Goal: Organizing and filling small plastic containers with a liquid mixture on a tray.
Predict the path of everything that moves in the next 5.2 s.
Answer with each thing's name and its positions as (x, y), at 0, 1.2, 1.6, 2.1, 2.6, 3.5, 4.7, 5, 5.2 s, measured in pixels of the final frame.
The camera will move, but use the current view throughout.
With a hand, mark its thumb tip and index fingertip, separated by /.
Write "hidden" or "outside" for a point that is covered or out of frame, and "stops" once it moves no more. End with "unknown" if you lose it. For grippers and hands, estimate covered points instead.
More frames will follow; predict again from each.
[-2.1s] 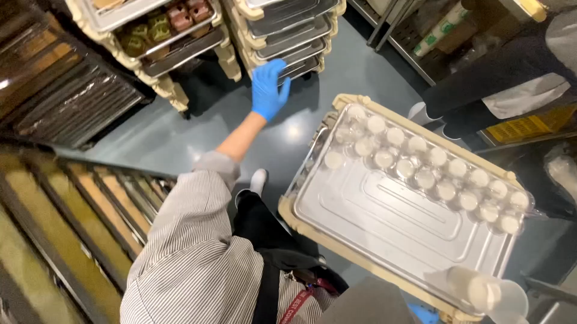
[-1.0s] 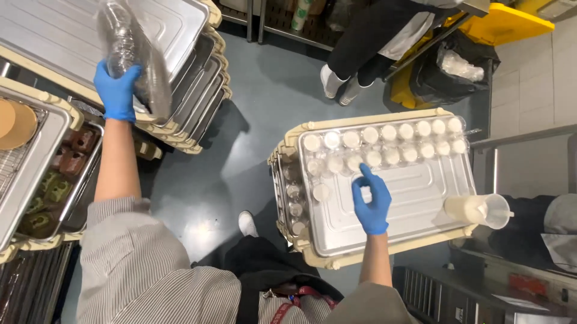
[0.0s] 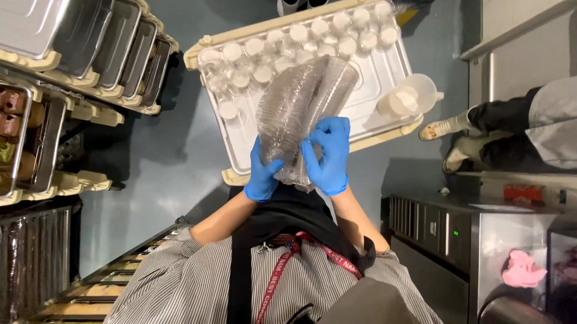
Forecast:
stack of clear plastic containers: (302, 117) (299, 189) (302, 185) (305, 174) (304, 192) (310, 158) (307, 135) (300, 132) (300, 135)
clear plastic wrapper: (302, 117) (298, 193) (302, 185) (304, 178) (303, 194) (310, 158) (308, 136) (299, 135) (300, 136)
left hand: (280, 161)/(274, 128) (284, 191)/(268, 182) (272, 161)/(258, 167) (315, 203)/(302, 193) (297, 171)/(287, 174) (323, 106)/(307, 125) (282, 141)/(274, 147) (291, 130)/(288, 117) (294, 129)/(288, 118)
right hand: (303, 144)/(309, 141) (311, 209)/(331, 212) (341, 196)/(343, 210) (305, 176)/(310, 127) (298, 190)/(292, 160) (323, 148)/(315, 136) (320, 145)/(329, 144) (303, 134)/(310, 114) (311, 125)/(309, 113)

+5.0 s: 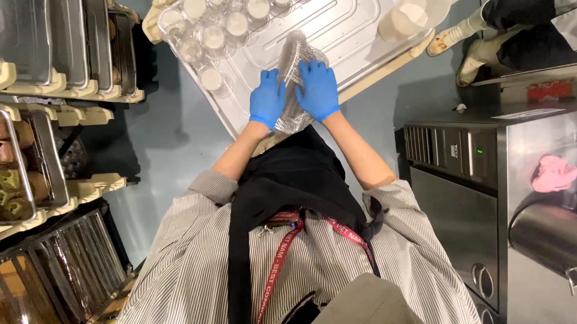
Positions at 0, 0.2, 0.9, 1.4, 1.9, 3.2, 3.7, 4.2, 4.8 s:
stack of clear plastic containers: (295, 86) (296, 88) (299, 83) (304, 84) (306, 87) (308, 88) (307, 90) (311, 91) (306, 94)
clear plastic wrapper: (295, 88) (297, 90) (299, 86) (304, 86) (306, 89) (308, 88) (307, 90) (311, 91) (308, 94)
left hand: (284, 85)/(278, 70) (288, 82)/(277, 71) (296, 79)/(290, 64) (301, 68)/(301, 65) (300, 65)/(301, 63) (285, 67)/(282, 76) (291, 71)/(289, 60) (291, 55)/(293, 53) (311, 52)/(298, 23)
right hand: (300, 86)/(302, 61) (306, 73)/(301, 58) (310, 72)/(307, 66) (316, 70)/(309, 65) (317, 73)/(317, 74) (352, 46)/(346, 64) (325, 75)/(321, 48) (333, 50)/(332, 51) (333, 59)/(331, 43)

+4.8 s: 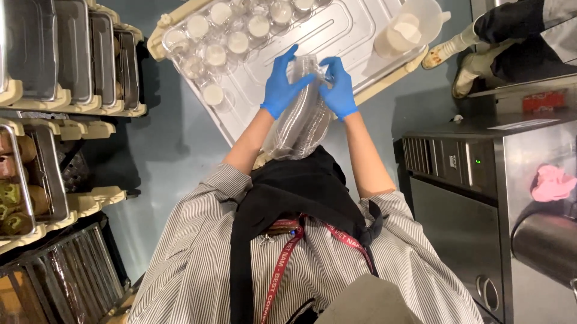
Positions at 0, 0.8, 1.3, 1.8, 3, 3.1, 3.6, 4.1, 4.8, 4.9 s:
stack of clear plastic containers: (300, 112) (305, 113) (309, 113) (308, 108) (314, 101) (311, 100) (317, 93) (329, 81) (321, 81) (320, 81)
clear plastic wrapper: (302, 112) (306, 113) (313, 111) (315, 111) (314, 109) (310, 108) (314, 113) (325, 99) (316, 95) (316, 93)
left hand: (304, 73)/(291, 46) (321, 91)/(318, 56) (326, 100)/(320, 45) (315, 86)/(308, 58) (287, 142)/(287, 137) (291, 144)/(288, 136) (290, 125)/(290, 122) (296, 104)/(288, 106) (287, 102)/(269, 102) (284, 98)/(274, 104)
right hand: (326, 79)/(324, 64) (324, 64)/(316, 59) (337, 61)/(331, 63) (348, 82)/(345, 77) (295, 152)/(296, 140) (300, 148)/(306, 143) (329, 129)/(334, 132) (338, 109)/(350, 122) (298, 117)/(307, 117) (302, 120)/(310, 120)

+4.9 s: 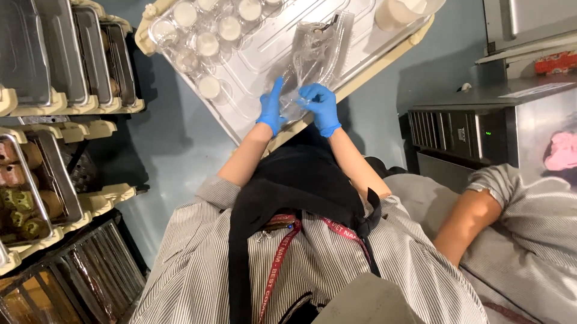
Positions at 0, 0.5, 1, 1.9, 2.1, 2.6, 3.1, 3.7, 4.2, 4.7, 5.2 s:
stack of clear plastic containers: (316, 59) (301, 63) (305, 63) (317, 53) (319, 51) (319, 63) (319, 63) (322, 52) (322, 47) stops
clear plastic wrapper: (312, 72) (322, 74) (393, 74) (372, 80) (403, 85) (344, 87) (405, 56) hidden hidden hidden hidden
clear hinged plastic container: hidden hidden hidden hidden hidden hidden hidden hidden (386, 59) (394, 91) (302, 111)
clear hinged plastic container: hidden hidden hidden hidden hidden hidden hidden hidden hidden (275, 75) (236, 93)
left hand: (280, 80)/(270, 87) (280, 87)/(285, 87) (280, 96)/(266, 112) (369, 62)/(360, 63) (365, 53)/(357, 56) (337, 65)/(356, 66) (272, 113)/(263, 113) (291, 85)/(275, 76) (292, 75)/(276, 67) (292, 78)/(285, 68) (232, 85)/(238, 86)
right hand: (299, 102)/(308, 101) (332, 88)/(323, 89) (421, 65)/(414, 53) (368, 85)/(375, 75) (398, 84)/(403, 84) (349, 83)/(358, 60) (393, 51)/(400, 41) (376, 41)/(393, 34) (398, 46)/(391, 44) (408, 80)/(393, 74) (314, 90)/(297, 83)

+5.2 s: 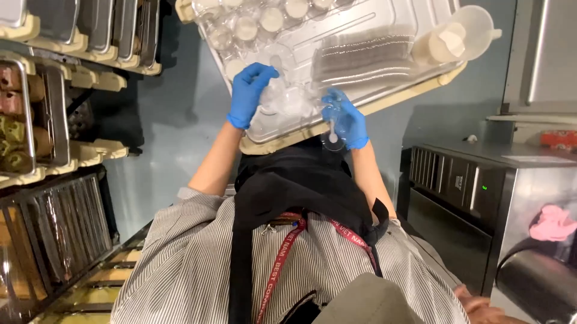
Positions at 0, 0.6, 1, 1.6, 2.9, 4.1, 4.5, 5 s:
clear hinged plastic container: (326, 115) (250, 65) (245, 70) (247, 67) (256, 58) stops
clear hinged plastic container: (275, 81) (196, 96) (210, 103) (225, 95) (243, 90) stops
left hand: (271, 73)/(276, 75) (181, 89)/(189, 94) (199, 95)/(203, 98) (212, 81)/(211, 80) (306, 82)/(335, 88) (322, 76)/(310, 69) (312, 81)/(295, 73) (299, 95)/(284, 86)
right hand: (344, 100)/(329, 89) (249, 71)/(265, 67) (246, 81)/(252, 62) (260, 66)/(263, 39) (348, 72)/(344, 82) (357, 95)/(354, 60) (336, 95)/(326, 69) (314, 87)/(314, 70)

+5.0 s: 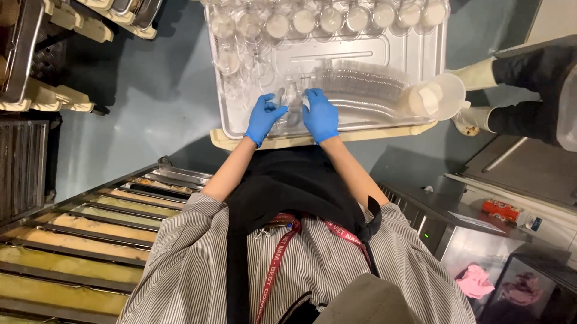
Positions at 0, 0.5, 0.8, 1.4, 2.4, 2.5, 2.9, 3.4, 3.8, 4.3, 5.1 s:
stack of clear plastic containers: (356, 92) (359, 93) (359, 93) (359, 93) (359, 93) (359, 93) (359, 93) (359, 93) (358, 93) (358, 94) (374, 93)
clear hinged plastic container: (302, 90) (285, 75) (277, 53) stops
clear hinged plastic container: (288, 101) (272, 109) (284, 113) (292, 99) (302, 49) (301, 49) (304, 52) stops
clear hinged plastic container: hidden hidden hidden (285, 106) (280, 91) (280, 91) (301, 69) (331, 45) (324, 49) (329, 50) (336, 52)
left hand: (286, 109)/(274, 96) (273, 127)/(265, 119) (271, 124)/(267, 118) (287, 93)/(280, 90) (277, 78)/(272, 84) (277, 79)/(271, 87) (313, 66)/(296, 66) (336, 98)/(328, 77) (334, 110)/(321, 93) (330, 113)/(326, 113) (326, 99)/(323, 89)
right hand: (301, 107)/(305, 91) (301, 80)/(300, 76) (285, 49)/(286, 44) (288, 115)/(289, 90) (302, 48)/(307, 42) (302, 51)/(310, 42) (314, 79)/(314, 66) (338, 40)/(339, 37) (333, 48)/(335, 47) (345, 55)/(349, 53) (325, 97)/(327, 75)

